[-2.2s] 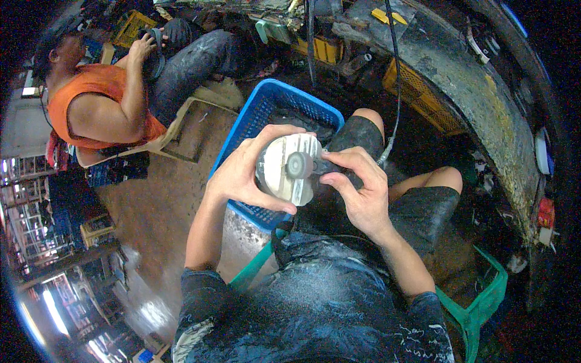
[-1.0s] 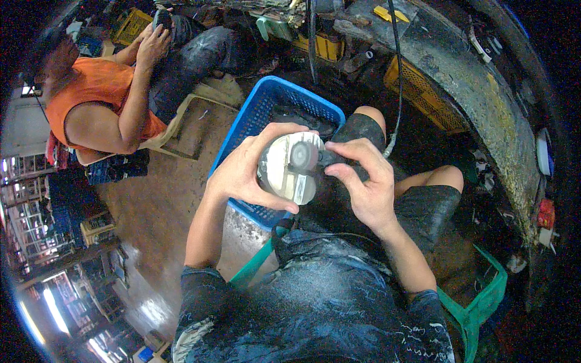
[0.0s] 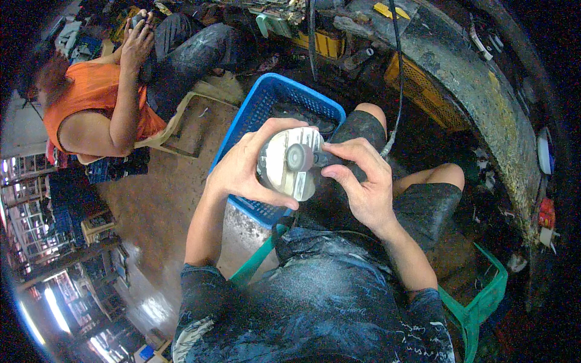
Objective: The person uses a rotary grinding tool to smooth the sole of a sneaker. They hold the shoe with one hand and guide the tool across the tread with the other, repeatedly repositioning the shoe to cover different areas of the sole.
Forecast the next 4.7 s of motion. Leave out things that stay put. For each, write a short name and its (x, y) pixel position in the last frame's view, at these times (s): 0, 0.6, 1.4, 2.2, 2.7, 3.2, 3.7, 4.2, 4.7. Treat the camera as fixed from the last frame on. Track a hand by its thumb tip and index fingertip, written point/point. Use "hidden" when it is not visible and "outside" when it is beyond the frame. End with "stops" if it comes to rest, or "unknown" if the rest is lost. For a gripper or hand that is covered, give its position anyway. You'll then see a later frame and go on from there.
sneaker with white treaded sole: (286, 167) (285, 166) (286, 165) (294, 183) (294, 181) (267, 136) (297, 150) (300, 161) (298, 160)
rotary grinding tool: (320, 158) (323, 158) (325, 160) (342, 156) (338, 147) (358, 161) (357, 146) (341, 141) (340, 137)
left hand: (295, 206)/(302, 124) (294, 206)/(302, 123) (292, 206)/(299, 122) (273, 231)/(302, 142) (276, 223)/(299, 141) (265, 166)/(257, 89) (287, 194)/(294, 108) (291, 205)/(310, 118) (291, 206)/(312, 118)
right hand: (326, 171)/(329, 151) (325, 171)/(328, 149) (327, 172)/(330, 151) (346, 170)/(348, 148) (341, 161)/(345, 141) (356, 166)/(364, 146) (357, 159)/(358, 141) (344, 157)/(344, 137) (342, 153)/(342, 133)

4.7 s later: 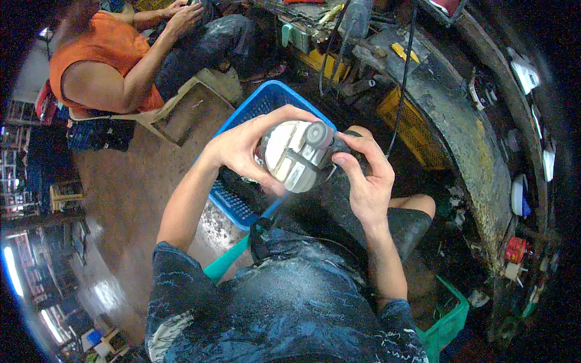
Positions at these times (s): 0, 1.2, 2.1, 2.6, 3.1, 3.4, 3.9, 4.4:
sneaker with white treaded sole: (294, 156) (294, 155) (298, 144) (300, 143) (301, 142) (303, 142) stops
rotary grinding tool: (335, 143) (331, 161) (324, 162) (325, 164) (329, 163) (326, 167) (329, 164) (324, 173)
left hand: (278, 198)/(315, 121) (284, 199)/(319, 119) (284, 200)/(320, 110) (288, 200)/(323, 112) (289, 200)/(324, 113) (293, 195)/(325, 112) unknown
right hand: (334, 159)/(338, 140) (330, 174)/(336, 154) (325, 175)/(330, 157) (326, 177)/(332, 157) (329, 175)/(335, 157) (326, 180)/(332, 160) (329, 176)/(336, 157) (326, 184)/(331, 164)

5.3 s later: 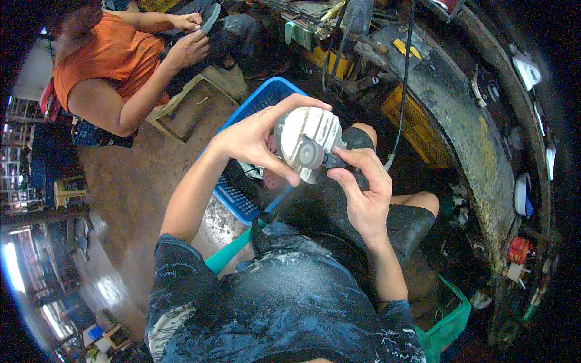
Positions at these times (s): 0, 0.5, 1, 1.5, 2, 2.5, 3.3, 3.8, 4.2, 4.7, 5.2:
sneaker with white treaded sole: (306, 136) (307, 136) (312, 135) (314, 124) (314, 181) (316, 185) stops
rotary grinding tool: (329, 160) (333, 160) (331, 165) (343, 160) (357, 166) (353, 163) (349, 165) (351, 165) (353, 165) (350, 164) (344, 168)
left hand: (291, 190)/(325, 106) (292, 188)/(325, 104) (297, 185)/(328, 103) (300, 164)/(310, 86) (299, 125)/(336, 141) (304, 132)/(337, 152) (314, 137)/(340, 152) (314, 138)/(339, 149) (311, 136)/(340, 154) unknown
right hand: (329, 174)/(336, 153) (331, 173)/(339, 153) (331, 178)/(337, 159) (342, 173)/(348, 156) (356, 177)/(361, 161) (353, 174)/(360, 157) (351, 175)/(360, 158) unknown

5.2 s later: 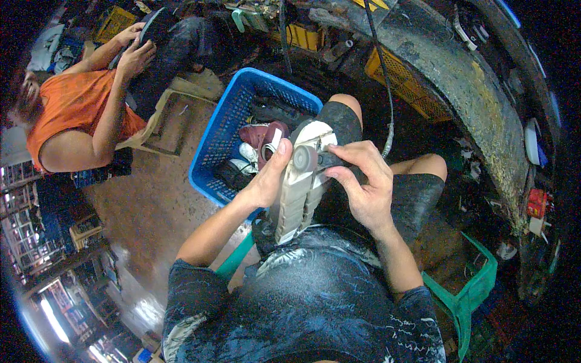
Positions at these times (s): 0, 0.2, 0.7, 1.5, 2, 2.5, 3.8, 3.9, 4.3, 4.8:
rotary grinding tool: (325, 160) (334, 154) (330, 158) (337, 158) (330, 162) (347, 156) (331, 161) stops
left hand: (278, 132)/(323, 136) (279, 134)/(321, 137) (278, 131)/(322, 137) (279, 133)/(318, 136) (279, 132)/(324, 136) (286, 136)/(323, 143) (285, 134)/(326, 143) (285, 133)/(326, 145) (285, 134)/(327, 146) (285, 133)/(327, 151)
right hand: (330, 170)/(334, 151) (335, 167)/(340, 147) (332, 170)/(338, 151) (337, 169)/(343, 150) (335, 172)/(340, 152) (343, 169)/(350, 149) (336, 173)/(339, 154) (334, 175)/(338, 155) (335, 173)/(340, 154) (336, 169)/(340, 149)

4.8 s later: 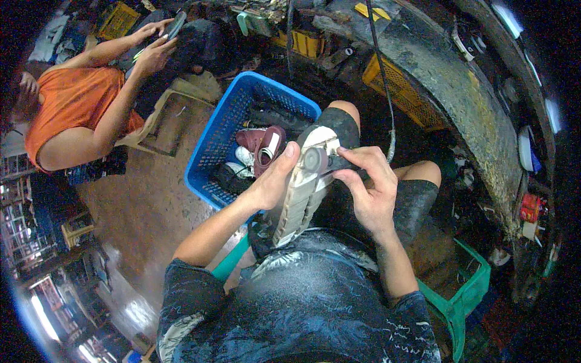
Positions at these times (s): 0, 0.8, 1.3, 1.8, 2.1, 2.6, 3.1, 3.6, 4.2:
sneaker with white treaded sole: (302, 187) (303, 186) (302, 187) (303, 187) (303, 188) (302, 188) (301, 187) (303, 147) (304, 203)
rotary grinding tool: (333, 162) (341, 156) (333, 163) (338, 158) (332, 166) (335, 166) (342, 167) (394, 160) (383, 166)
right hand: (337, 172)/(342, 153) (339, 169)/(347, 150) (335, 173)/(341, 153) (338, 170)/(345, 151) (335, 176)/(341, 157) (336, 178)/(342, 158) (344, 178)/(348, 160) (390, 172)/(395, 154) (382, 175)/(387, 159)

